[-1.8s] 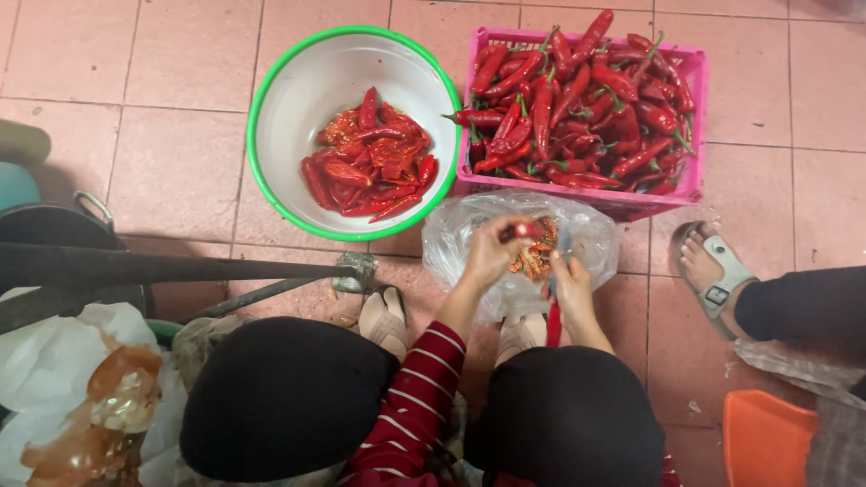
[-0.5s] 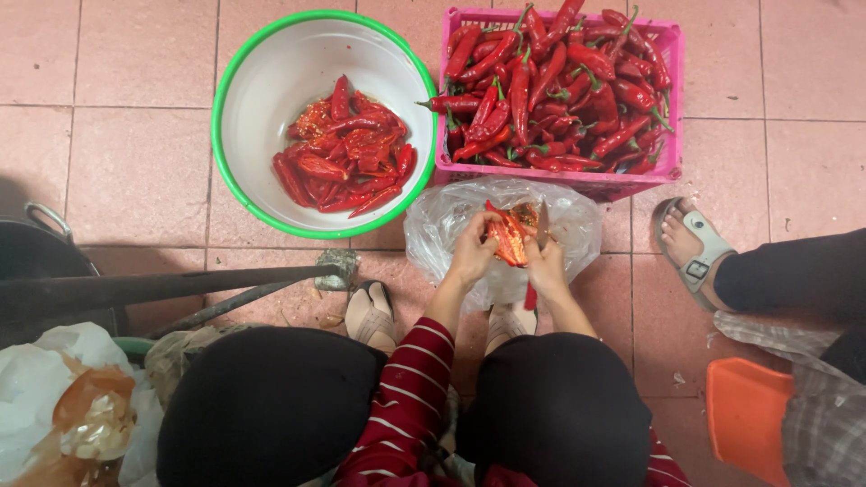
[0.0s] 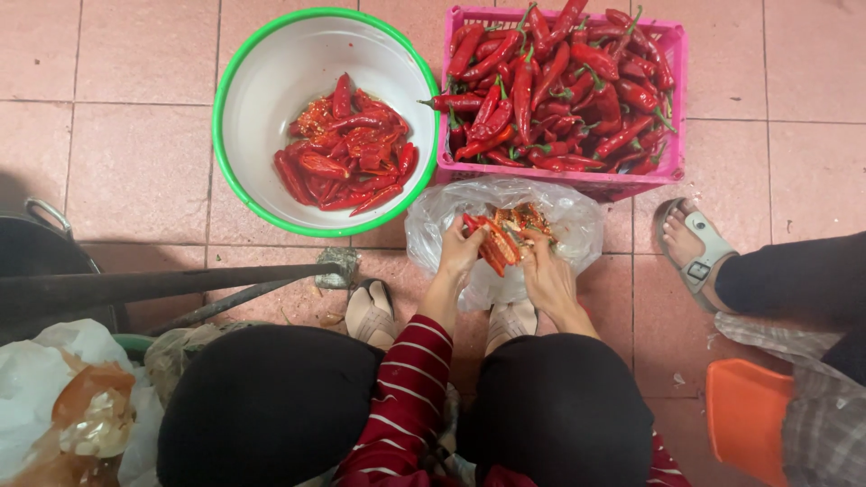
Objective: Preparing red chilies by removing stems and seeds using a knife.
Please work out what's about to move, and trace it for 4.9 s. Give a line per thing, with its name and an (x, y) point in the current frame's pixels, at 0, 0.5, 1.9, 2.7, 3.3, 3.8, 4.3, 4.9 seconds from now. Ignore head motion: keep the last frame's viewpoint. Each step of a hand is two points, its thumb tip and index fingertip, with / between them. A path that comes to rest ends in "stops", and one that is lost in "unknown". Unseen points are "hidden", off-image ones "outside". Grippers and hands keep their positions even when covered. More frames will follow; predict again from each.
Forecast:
knife with red handle: (533, 252) (531, 269) (540, 263) (543, 250) (440, 146) (406, 133) (372, 86) (390, 94)
red chili pepper: (492, 242) (487, 237) (479, 227) (372, 154) (372, 154) (372, 154) (372, 154) hidden
red chili pepper without stem: (407, 160) (407, 160) (407, 160) (407, 160) (388, 148) (407, 128) (377, 63) hidden
left hand: (486, 227)/(482, 220) (478, 223)/(482, 221) (467, 217)/(467, 214) (346, 148)/(304, 165) (393, 162)/(387, 156) (396, 146)/(403, 144) (338, 152)/(318, 147) (355, 138)/(352, 138)
right hand: (525, 249)/(528, 231) (509, 256)/(512, 228) (547, 224)/(542, 216) (538, 255)/(541, 243) (446, 155)/(431, 133) (425, 143)/(373, 128) (378, 92)/(374, 78) (390, 100)/(371, 74)

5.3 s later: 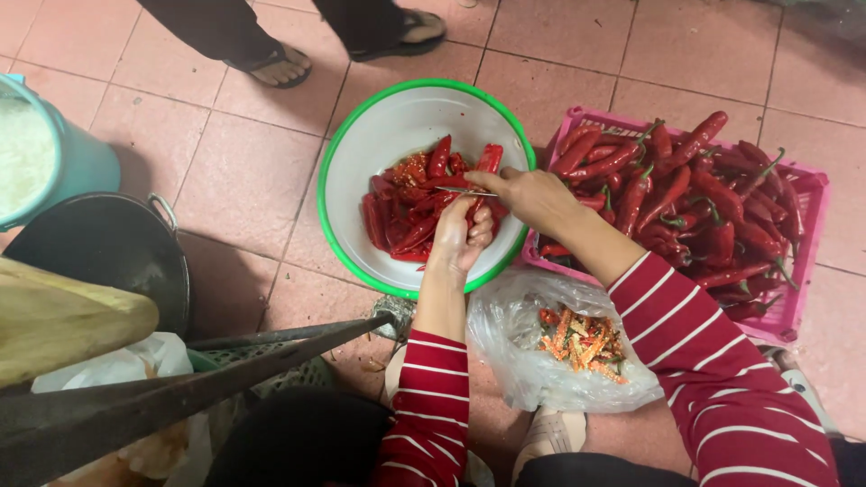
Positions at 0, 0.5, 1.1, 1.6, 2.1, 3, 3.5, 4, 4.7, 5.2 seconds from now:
knife with red handle: (487, 193) (455, 174) (499, 178) (488, 183) (492, 187) (747, 262) (666, 290) (677, 409) (630, 375) (633, 374)
red chili pepper without stem: hidden hidden hidden (446, 178) (490, 171) hidden hidden hidden hidden hidden
long red chili pepper: hidden hidden hidden hidden hidden hidden hidden (629, 344) (591, 363) (588, 359)
left hand: (473, 198)/(476, 204) (459, 199)/(459, 204) (386, 228)/(356, 227) (458, 191)/(451, 181) (478, 196)/(477, 189) (605, 298)/(602, 286) (607, 325)/(619, 294) (609, 331)/(618, 331) (588, 376)/(596, 356) (596, 381)/(591, 349)
right hand: (506, 197)/(468, 172) (473, 186)/(461, 166) (500, 197)/(481, 151) (493, 196)/(468, 157) (506, 182)/(476, 165) (715, 279)/(716, 282) (647, 302)/(668, 297) (638, 389)/(650, 383) (610, 353)/(608, 363) (611, 346)/(608, 355)

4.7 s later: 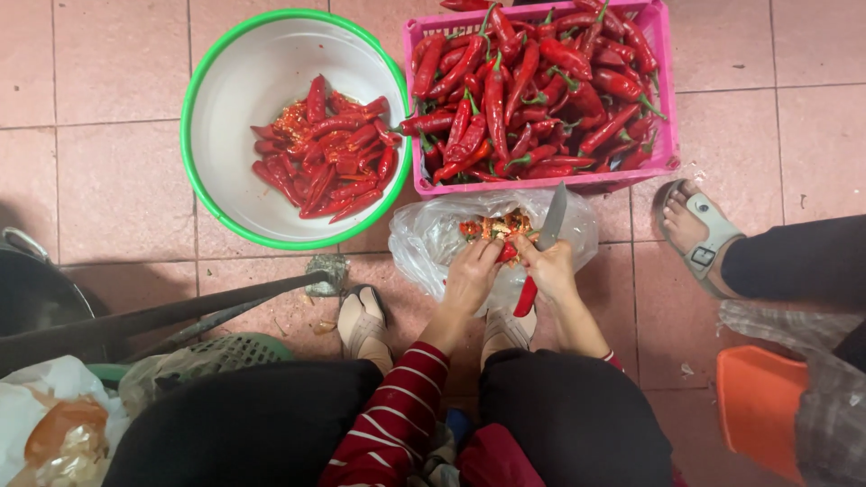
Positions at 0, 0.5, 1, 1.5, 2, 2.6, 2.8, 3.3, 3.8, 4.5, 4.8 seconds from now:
knife with red handle: (541, 250) (542, 249) (522, 250) (513, 249) (522, 249) (508, 250) (503, 241) (513, 256) (524, 260) (528, 270) (525, 256)
long red chili pepper: (503, 252) (499, 249) (481, 238) (486, 244) (456, 258) (475, 236) (481, 236) (475, 226) (473, 209) (501, 258) (504, 247)
left hand: (502, 264)/(501, 244) (510, 266)/(499, 239) (493, 241)/(488, 232) (496, 246)/(491, 233) (476, 248)/(482, 249) (481, 233)/(485, 222) (487, 237)/(490, 227) (478, 226)/(481, 219) (473, 211)/(474, 199) (502, 247)/(489, 233) (502, 241)/(488, 230)
right hand: (519, 237)/(521, 247) (517, 230)/(517, 240) (508, 252)/(502, 217) (505, 251)/(498, 227) (501, 240)/(507, 227) (502, 256)/(511, 240) (498, 246)/(507, 236) (510, 263)/(524, 258) (515, 257)/(514, 269) (498, 275)/(514, 244) (505, 254)/(511, 233)

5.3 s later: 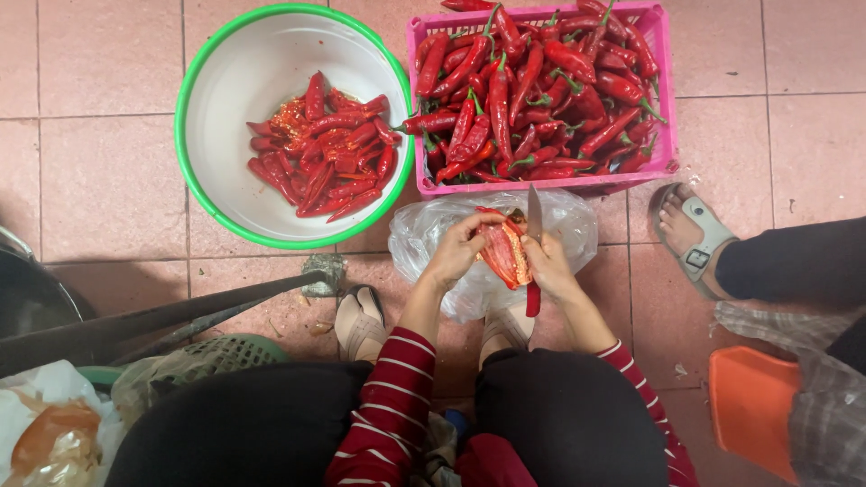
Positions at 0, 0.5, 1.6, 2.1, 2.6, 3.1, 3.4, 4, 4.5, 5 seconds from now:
knife with red handle: (534, 249) (545, 247) (539, 257) (530, 258) (560, 241) (530, 243) (542, 235) (580, 144) (615, 111) (584, 231)
long red chili pepper: (503, 249) (495, 242) (480, 218) (478, 220) (500, 219) (505, 232) (479, 211) hidden hidden hidden
short red chili pepper: hidden hidden hidden hidden hidden hidden hidden hidden (586, 133) (527, 228)
left hand: (491, 238)/(503, 221) (484, 232)/(501, 217) (465, 209)/(473, 190) (469, 210)/(445, 178) (489, 224)/(486, 213) (507, 242)/(513, 229) (478, 215)/(470, 205) (313, 177)/(335, 171) (397, 174)/(393, 163) (534, 235)/(537, 238)
right hand: (523, 236)/(512, 233) (537, 249)/(542, 247) (522, 257)/(531, 246) (522, 233)/(509, 245) (548, 231)/(552, 218) (514, 240)/(519, 222) (522, 225)/(532, 213) (572, 158)/(573, 148) (612, 126)/(616, 126) (549, 226)/(549, 214)

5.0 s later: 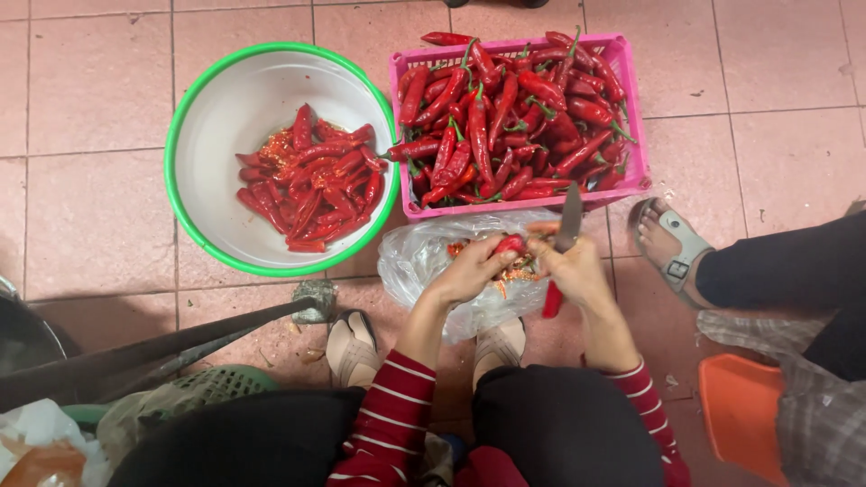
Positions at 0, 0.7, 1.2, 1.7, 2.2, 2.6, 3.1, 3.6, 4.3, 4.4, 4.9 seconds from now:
knife with red handle: (564, 248) (516, 267) (510, 268) (515, 272) (508, 287) (531, 282) (525, 280) (520, 275) (503, 287) stops
short red chili pepper: (510, 246) (477, 260) (478, 248) (471, 239) (476, 233) (501, 254) (496, 258) (481, 257) (471, 254) stops
left hand: (517, 252)/(520, 255) (481, 256)/(491, 250) (489, 251)/(486, 239) (482, 245)/(478, 234) (479, 234)/(472, 223) (498, 267)/(493, 262) (484, 266)/(482, 248) (477, 245)/(478, 244) (459, 241)/(461, 240) stops
right hand: (531, 244)/(530, 232) (498, 270)/(505, 262) (499, 270)/(509, 250) (513, 277)/(518, 255) (501, 294)/(512, 286) (507, 272)/(509, 256) (514, 271)/(508, 261) (519, 273)/(516, 251) (492, 284)/(495, 254) (490, 284)/(493, 255) (496, 273)/(494, 254)

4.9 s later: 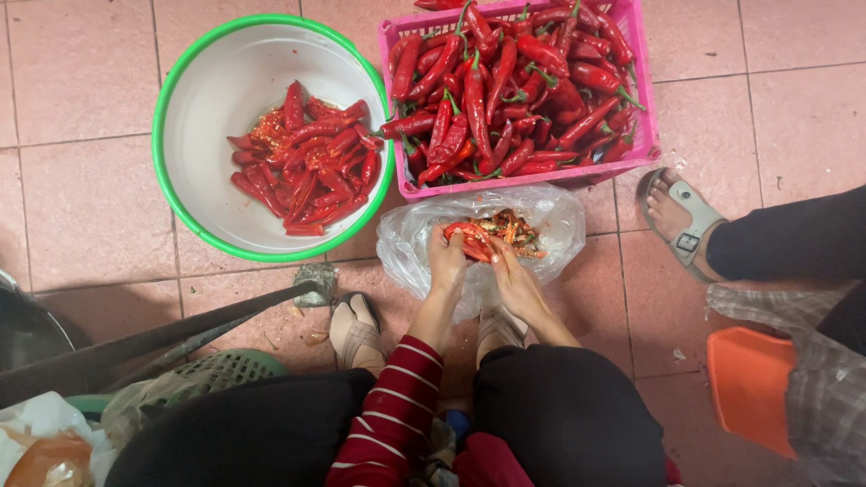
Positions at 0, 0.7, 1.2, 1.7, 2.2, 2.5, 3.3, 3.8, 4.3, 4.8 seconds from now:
knife with red handle: (503, 264) (516, 263) (536, 250) (516, 234) (492, 231) (570, 134) (633, 228) (526, 241) (517, 241) (525, 270)
short red chili pepper: (470, 239) (464, 228) (484, 232) (490, 228) (462, 223) (378, 196) hidden hidden hidden hidden
slender red chili pepper: hidden hidden hidden hidden hidden hidden (580, 197) (498, 235) (500, 242) (491, 260)
left hand: (458, 228)/(460, 228) (448, 218)/(448, 215) (472, 221)/(472, 215) (496, 234)/(493, 222) (451, 210)/(449, 199) (344, 187)/(360, 176) (504, 219)/(508, 212) (505, 236)/(502, 228) (510, 242)/(499, 230) (496, 271)/(494, 259)
right hand: (496, 256)/(495, 235) (513, 243)/(510, 227) (512, 234)/(506, 227) (511, 243)/(512, 209) (479, 229)/(499, 193) (555, 152)/(557, 140) (597, 216)/(601, 210) (522, 243)/(524, 211) (516, 243)/(514, 226) (509, 262)/(501, 241)

